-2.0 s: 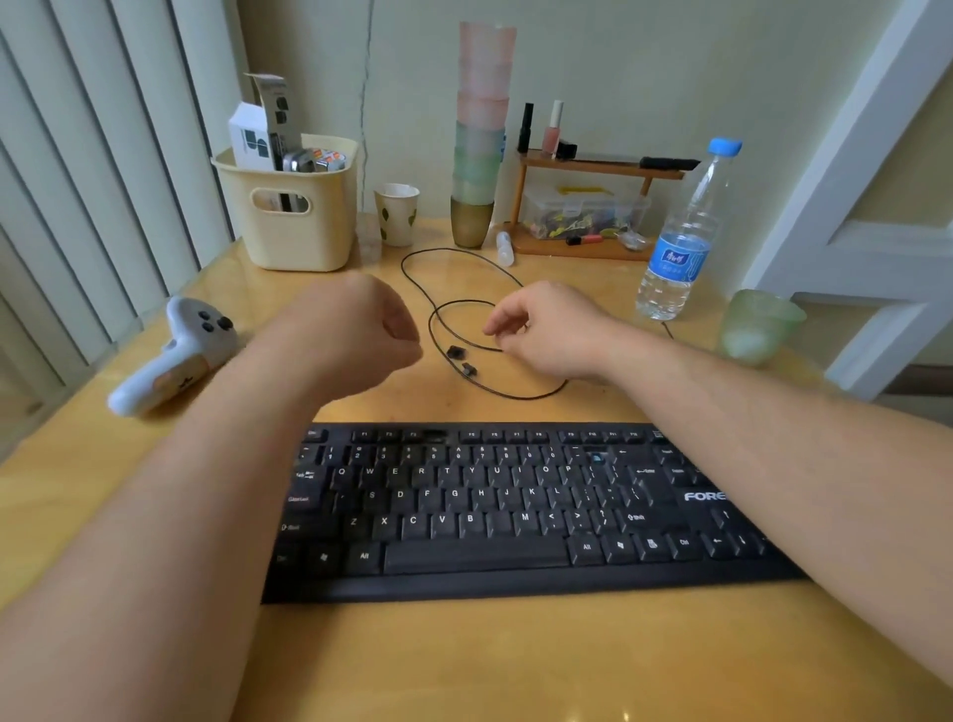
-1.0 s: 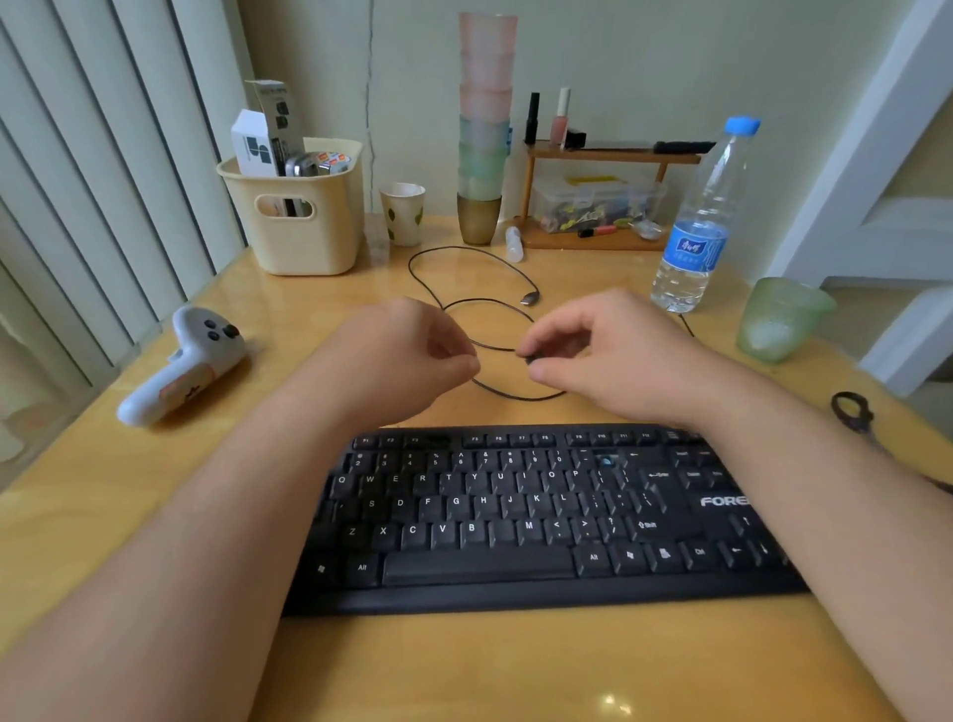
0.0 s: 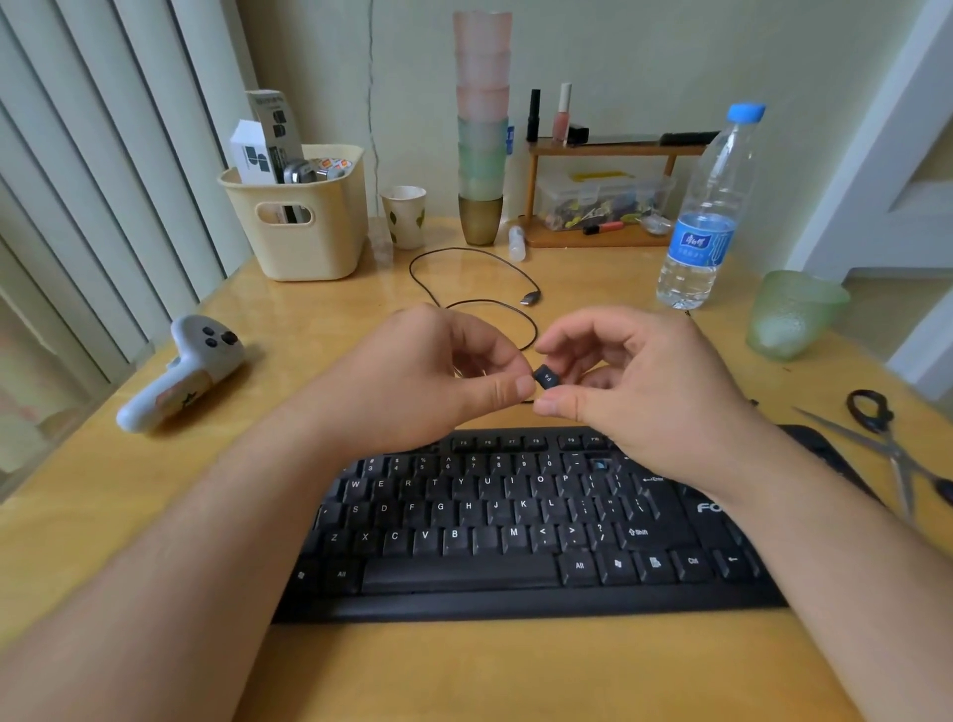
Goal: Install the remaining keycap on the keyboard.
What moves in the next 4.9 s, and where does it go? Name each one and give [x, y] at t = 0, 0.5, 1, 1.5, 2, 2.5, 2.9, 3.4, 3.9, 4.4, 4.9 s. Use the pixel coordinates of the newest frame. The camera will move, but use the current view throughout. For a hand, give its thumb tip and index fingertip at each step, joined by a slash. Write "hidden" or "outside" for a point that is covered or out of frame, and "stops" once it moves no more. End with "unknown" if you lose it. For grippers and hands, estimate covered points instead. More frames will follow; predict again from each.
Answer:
small black function keycap: [546, 377] [551, 377] [457, 375] [421, 427] [418, 441] [423, 436] [425, 436] [421, 437] [421, 439] [435, 441] [429, 451]
left hand: [534, 387]/[527, 391] [540, 377]/[537, 391] [457, 381]/[445, 389] [395, 386]/[398, 391] [399, 422]/[419, 426] [399, 419]/[404, 435] [398, 419]/[416, 421] [399, 419]/[416, 423] [399, 420]/[415, 425] [417, 430]/[411, 432] [423, 442]/[411, 440]
right hand: [530, 412]/[534, 354] [512, 415]/[548, 372] [457, 384]/[435, 382] [422, 437]/[421, 432] [421, 452]/[426, 446] [426, 442]/[432, 434] [430, 442]/[433, 424] [428, 436]/[431, 430] [435, 427]/[433, 434] [432, 429]/[434, 425] [430, 444]/[427, 439]

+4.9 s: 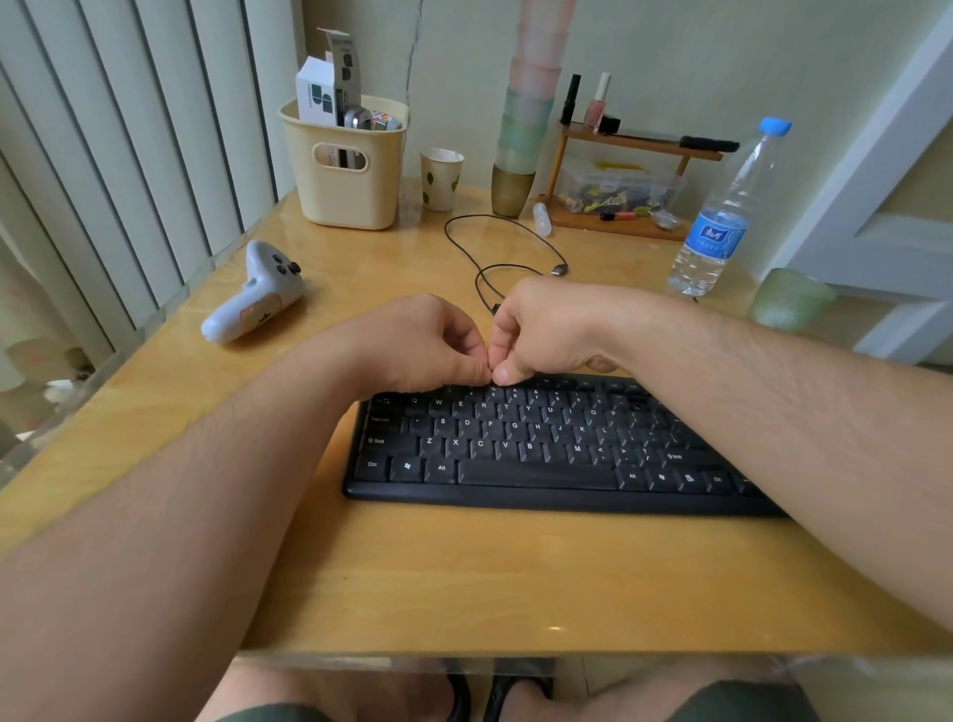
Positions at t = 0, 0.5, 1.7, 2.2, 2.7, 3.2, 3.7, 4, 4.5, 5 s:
square black keycap: [496, 308] [496, 308] [496, 308] [496, 308] [496, 308] [496, 308] [500, 306] [530, 319] [657, 297] [666, 285]
left hand: [492, 374]/[480, 371] [492, 374]/[480, 372] [472, 355]/[478, 362] [476, 358]/[478, 364] [485, 350]/[479, 359] [505, 355]/[481, 357] [501, 324]/[475, 341] [519, 326]/[504, 330] [639, 332]/[622, 311] [659, 319]/[641, 292]
right hand: [496, 377]/[495, 372] [496, 382]/[495, 372] [500, 378]/[502, 369] [496, 374]/[494, 370] [506, 370]/[506, 358] [574, 285]/[567, 281] [498, 311]/[487, 305] [535, 314]/[508, 319] [634, 310]/[625, 295] [644, 305]/[637, 280]

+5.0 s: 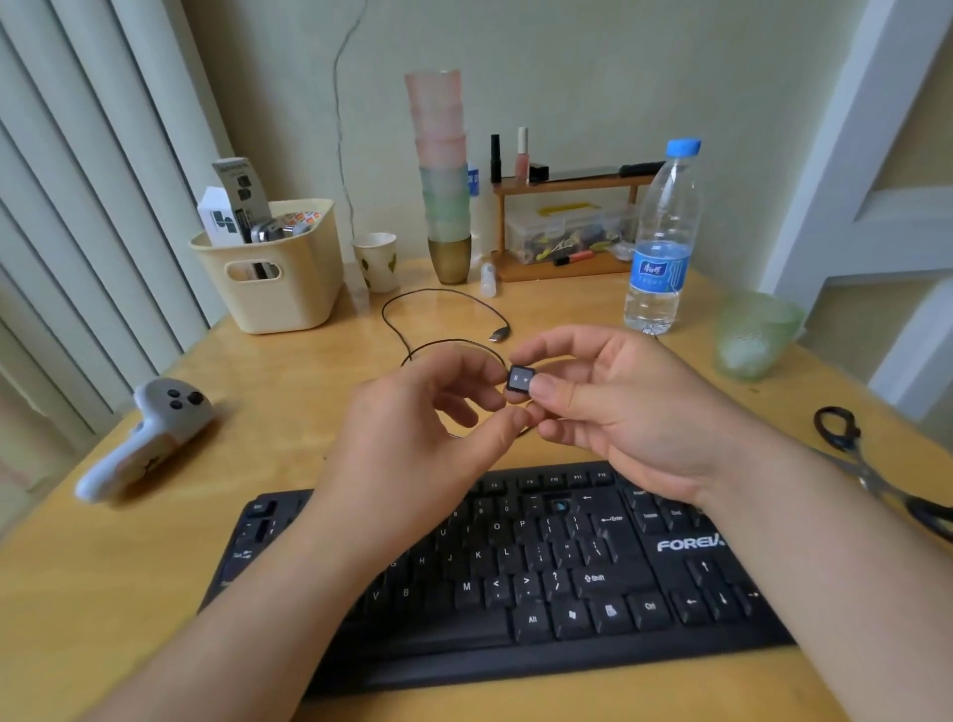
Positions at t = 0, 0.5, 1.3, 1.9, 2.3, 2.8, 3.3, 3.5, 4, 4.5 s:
square black keycap: [520, 380] [533, 394] [520, 394] [497, 415] [519, 457] [525, 485] [540, 503] [514, 460] [501, 449] [507, 450]
left hand: [532, 416]/[509, 384] [531, 415]/[504, 398] [513, 411]/[514, 383] [492, 420]/[515, 394] [519, 451]/[528, 398] [492, 460]/[530, 403] [465, 428]/[508, 383] [506, 423]/[525, 383] [518, 457]/[529, 393] [508, 443]/[536, 395]
right hand: [527, 393]/[512, 366] [537, 393]/[506, 384] [532, 400]/[513, 377] [509, 425]/[512, 401] [520, 458]/[506, 438] [545, 474]/[539, 466] [557, 501]/[553, 493] [540, 462]/[531, 452] [531, 453]/[513, 431] [530, 454]/[495, 432]

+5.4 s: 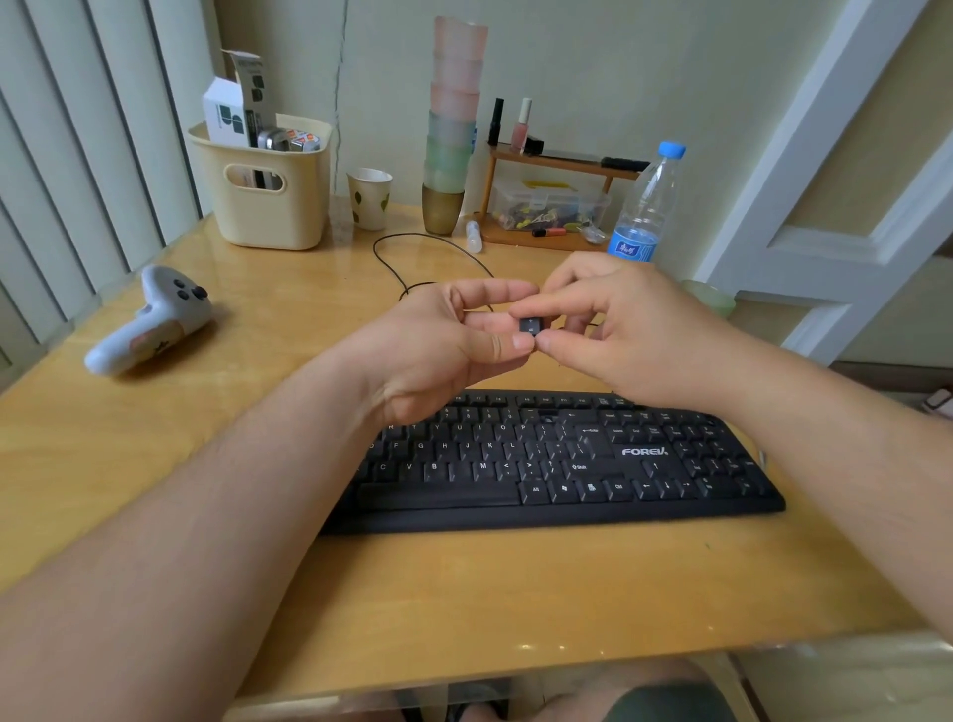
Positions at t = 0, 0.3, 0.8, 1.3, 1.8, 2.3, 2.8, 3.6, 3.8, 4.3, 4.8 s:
square black keycap: [530, 326] [539, 334] [546, 345] [543, 344] [558, 382] [547, 416] stops
left hand: [522, 350]/[535, 298] [526, 352]/[544, 303] [533, 355]/[551, 318] [535, 345]/[557, 331] [511, 330]/[527, 299] [496, 311]/[505, 279] [505, 319]/[515, 281] [510, 337]/[522, 288] [509, 339]/[521, 288] [504, 345]/[520, 295] [510, 350]/[528, 300]
right hand: [536, 339]/[503, 312] [544, 352]/[522, 322] [547, 362]/[522, 331] [538, 360]/[533, 340] [555, 388]/[549, 384] [546, 424]/[547, 413] [546, 421]/[549, 410] [557, 412]/[557, 414] [558, 413]/[557, 415] [558, 402]/[548, 413] [545, 416]/[540, 412]

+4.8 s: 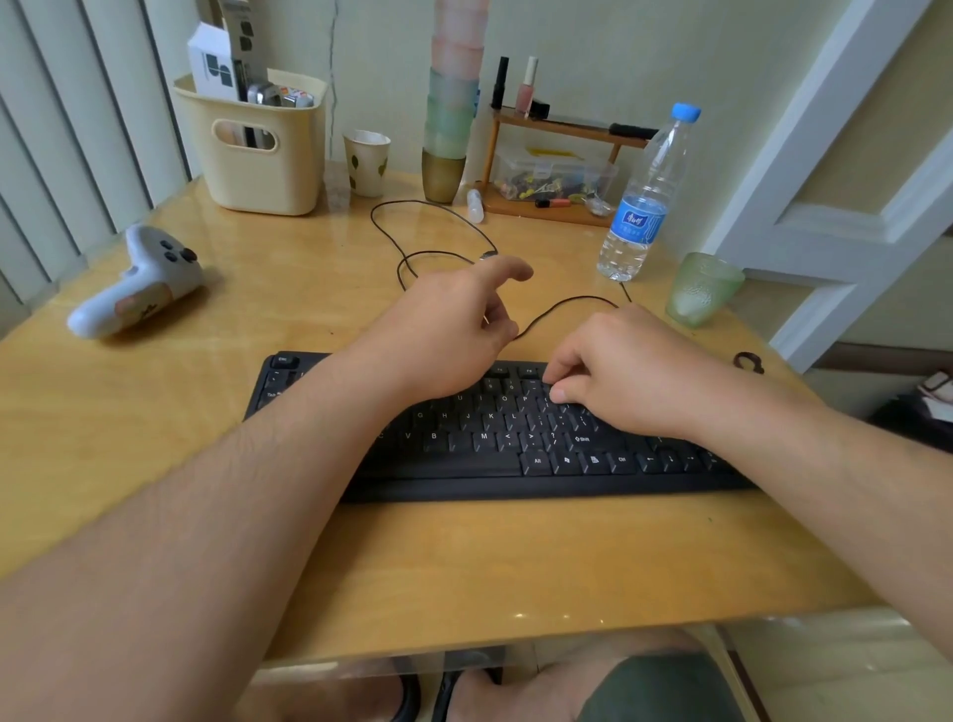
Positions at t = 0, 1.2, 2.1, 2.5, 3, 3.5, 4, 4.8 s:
left hand: [514, 319]/[533, 266] [507, 319]/[528, 267] [537, 384]/[542, 383] [519, 363]/[530, 359] [535, 361]/[537, 357] [553, 367]/[546, 357] [517, 359]/[539, 350] [561, 370]/[544, 341]
right hand: [548, 387]/[543, 384] [565, 375]/[574, 372] [539, 383]/[561, 375] [545, 369]/[567, 359] [554, 373]/[583, 372] [554, 385]/[582, 380] [561, 356]/[593, 356] [544, 385]/[585, 381]

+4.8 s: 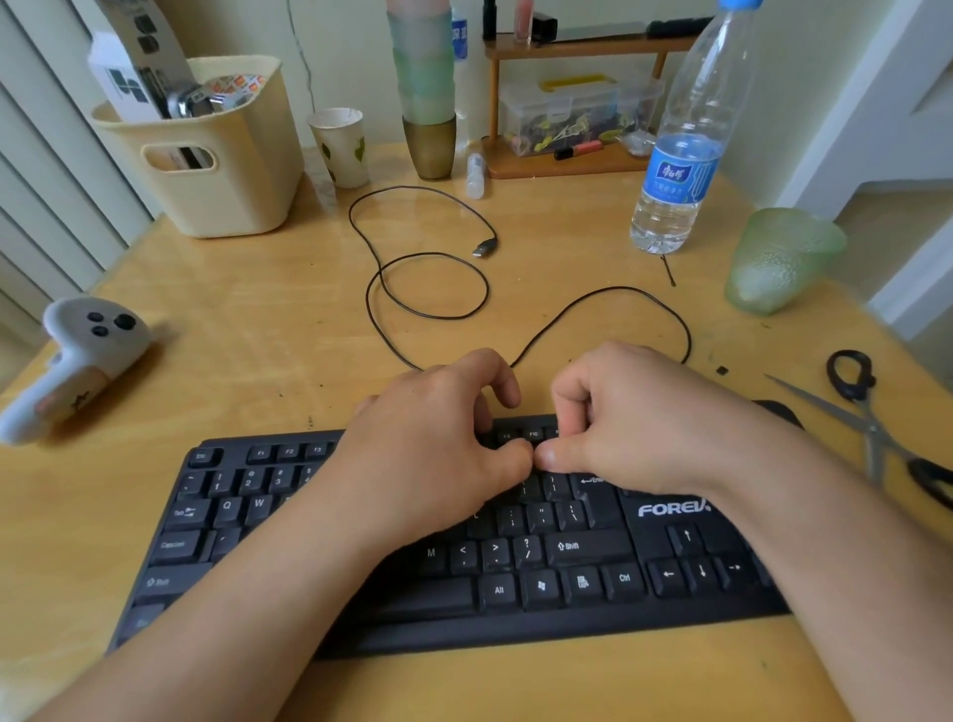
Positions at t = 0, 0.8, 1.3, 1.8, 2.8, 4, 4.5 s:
left hand: [541, 442]/[519, 400] [499, 408]/[499, 381] [491, 403]/[503, 374] [489, 412]/[500, 384] [475, 406]/[495, 381] stops
right hand: [525, 455]/[579, 449] [535, 444]/[594, 441] [526, 460]/[567, 451] [511, 473]/[509, 454] [564, 456]/[536, 457] [557, 459]/[531, 452] [528, 427]/[537, 431]

